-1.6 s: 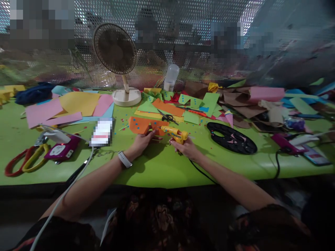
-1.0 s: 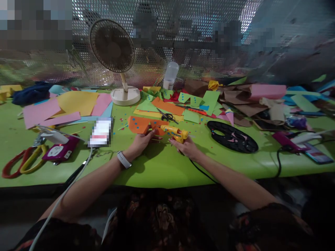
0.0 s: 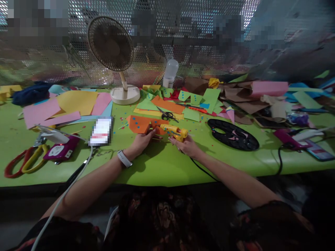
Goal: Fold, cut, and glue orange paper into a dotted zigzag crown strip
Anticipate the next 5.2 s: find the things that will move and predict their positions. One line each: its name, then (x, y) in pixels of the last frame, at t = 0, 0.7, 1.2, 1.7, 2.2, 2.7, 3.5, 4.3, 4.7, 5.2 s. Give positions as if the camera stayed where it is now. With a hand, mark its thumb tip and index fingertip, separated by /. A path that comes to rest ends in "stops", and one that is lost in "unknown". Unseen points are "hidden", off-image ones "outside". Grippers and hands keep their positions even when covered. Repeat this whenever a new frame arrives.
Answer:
orange zigzag paper strip with blue dots: (147, 123) (147, 123) (147, 123) (147, 124) (147, 123) (146, 123) (146, 123) (122, 105) (103, 101) (107, 103)
yellow hot glue gun: (176, 132) (176, 132) (176, 132) (176, 132) (175, 132) (174, 133) (218, 128) (227, 134) stops
left hand: (158, 129)/(157, 127) (158, 129)/(158, 126) (159, 129)/(157, 127) (159, 130)/(157, 127) (159, 130)/(158, 127) (159, 129)/(157, 126) (157, 128)/(156, 127) (133, 107)/(132, 109) (112, 100)/(114, 102) (117, 102)/(118, 104)
right hand: (169, 140)/(169, 139) (169, 140)/(167, 138) (169, 140)/(167, 136) (169, 140)/(167, 137) (169, 140)/(167, 137) (169, 141)/(168, 138) (213, 133)/(214, 132) (186, 131)/(186, 133) (130, 134)/(132, 123) (144, 140)/(143, 129)

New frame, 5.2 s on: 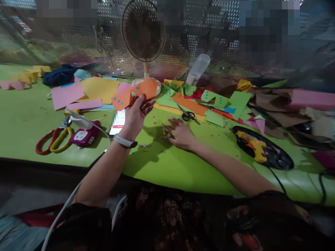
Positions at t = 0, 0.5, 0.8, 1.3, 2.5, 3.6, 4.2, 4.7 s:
orange zigzag paper strip with blue dots: (134, 93) (152, 105) (163, 115) (167, 116) (164, 116) (170, 122) stops
left hand: (144, 94)/(144, 97) (163, 109)/(162, 111) (171, 120)/(170, 120) (174, 121)/(171, 121) (172, 121)/(169, 121) (179, 128)/(180, 126) (178, 127)/(178, 125) (181, 129)/(181, 129)
right hand: (162, 137)/(161, 125) (180, 137)/(177, 126) (177, 139)/(175, 129) (178, 141)/(181, 129) (181, 141)/(184, 130) (182, 134)/(179, 122) (181, 136)/(177, 124) (189, 129)/(186, 129)

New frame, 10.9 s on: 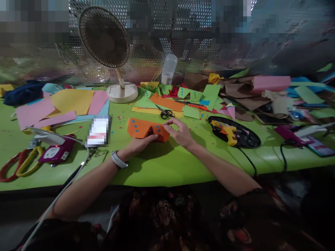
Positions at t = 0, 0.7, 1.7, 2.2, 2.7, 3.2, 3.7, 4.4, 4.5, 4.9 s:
orange zigzag paper strip with blue dots: (148, 129) (147, 127) (146, 125) (149, 127) (156, 124) (142, 119) (144, 120) (144, 118) (144, 118) (142, 116)
yellow hot glue gun: (228, 132) (228, 132) (228, 132) (228, 132) (228, 132) (228, 132) (225, 131) (216, 120) (200, 118) (179, 110)
left hand: (159, 135)/(161, 130) (157, 131)/(155, 128) (157, 131)/(153, 129) (160, 134)/(157, 132) (161, 138)/(161, 128) (153, 126)/(150, 122) (154, 127)/(151, 123) (154, 129)/(153, 123) (154, 128)/(153, 123) (152, 126)/(150, 121)
right hand: (164, 125)/(164, 126) (163, 127)/(164, 128) (161, 128)/(163, 130) (158, 131)/(160, 132) (162, 127)/(164, 127) (213, 125)/(215, 121) (224, 135)/(232, 133) (209, 125)/(216, 119) (196, 124)/(199, 120) (184, 117)/(180, 110)

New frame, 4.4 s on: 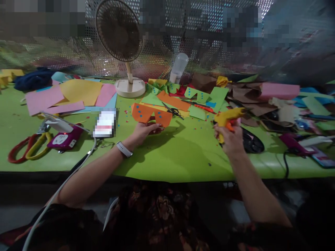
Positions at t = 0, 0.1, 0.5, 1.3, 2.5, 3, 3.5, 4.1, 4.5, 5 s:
yellow hot glue gun: (226, 120) (212, 116) (193, 106) (198, 103) (196, 108) (184, 115) (181, 120) stops
right hand: (216, 126)/(223, 121) (204, 123)/(207, 119) (194, 115)/(189, 109) (194, 113)/(195, 113) (194, 123)/(190, 110) (179, 125)/(178, 123) (174, 127)/(176, 133) (173, 129)/(173, 131) stops

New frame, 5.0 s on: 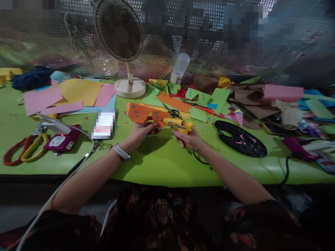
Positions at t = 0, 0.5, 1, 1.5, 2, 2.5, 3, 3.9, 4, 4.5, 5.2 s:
orange zigzag paper strip with blue dots: (148, 114) (148, 113) (148, 114) (148, 114) (147, 114) (147, 113) (149, 114) (122, 97) (119, 95) (101, 89) (91, 88)
yellow hot glue gun: (180, 125) (180, 126) (179, 126) (179, 126) (178, 126) (178, 127) (178, 127) (228, 141) (226, 139) (229, 144) (229, 144)
left hand: (158, 124)/(157, 120) (158, 124)/(157, 119) (158, 124)/(157, 119) (159, 124)/(157, 119) (158, 124)/(157, 119) (158, 124)/(156, 120) (160, 124)/(155, 119) (138, 103)/(134, 100) (133, 100)/(130, 99) (115, 94)/(113, 92) (103, 93)/(100, 91)
right hand: (172, 133)/(175, 135) (172, 133)/(175, 136) (172, 133)/(172, 135) (171, 133)/(170, 132) (171, 134)/(169, 132) (171, 134)/(170, 134) (171, 133)/(173, 134) (227, 145)/(232, 137) (226, 139)/(228, 131) (153, 136)/(154, 125) (138, 112)/(137, 107)

